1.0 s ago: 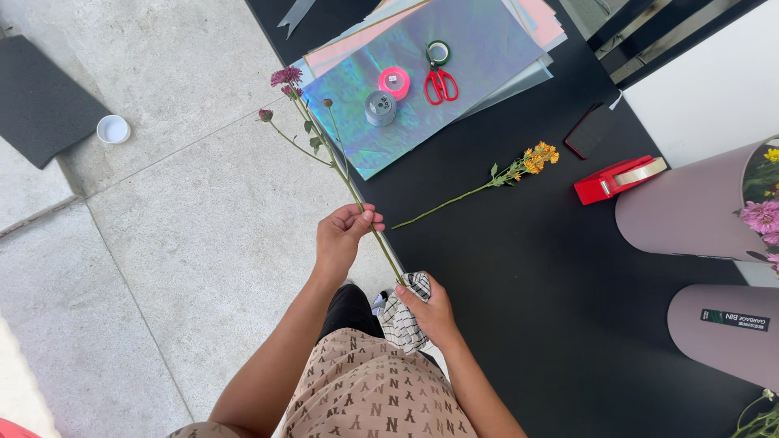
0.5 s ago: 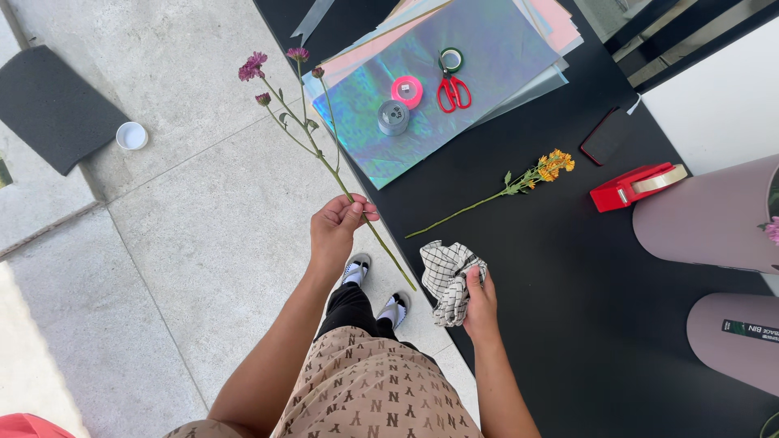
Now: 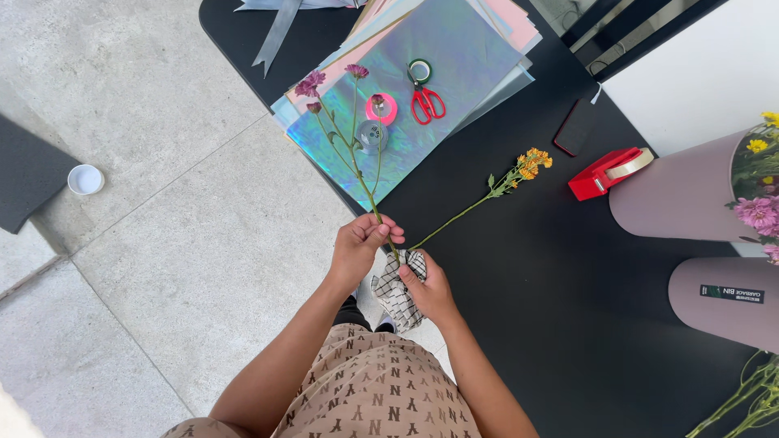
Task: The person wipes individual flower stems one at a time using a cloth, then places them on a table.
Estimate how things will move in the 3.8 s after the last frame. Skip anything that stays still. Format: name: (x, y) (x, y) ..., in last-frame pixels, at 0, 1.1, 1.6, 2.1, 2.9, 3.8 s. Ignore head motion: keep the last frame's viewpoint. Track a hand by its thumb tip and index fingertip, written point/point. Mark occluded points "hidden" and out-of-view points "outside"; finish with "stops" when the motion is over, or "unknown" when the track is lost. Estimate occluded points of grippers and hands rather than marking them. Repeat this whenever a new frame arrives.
purple chrysanthemum stem: (359, 176) (374, 154) (396, 166) (401, 165) (406, 159) (357, 120)
black and white checkered cloth: (396, 290) (445, 311) (395, 309) (397, 315) (381, 290) (443, 309)
left hand: (385, 224)/(393, 224) (386, 191)/(396, 197) (402, 209)/(412, 215) (410, 224)/(418, 222) (417, 228)/(416, 223) (386, 180)/(385, 177)
right hand: (402, 268)/(403, 260) (474, 307)/(474, 298) (425, 268)/(427, 272) (418, 270)/(421, 276) (420, 243)/(407, 251) (474, 282)/(480, 292)

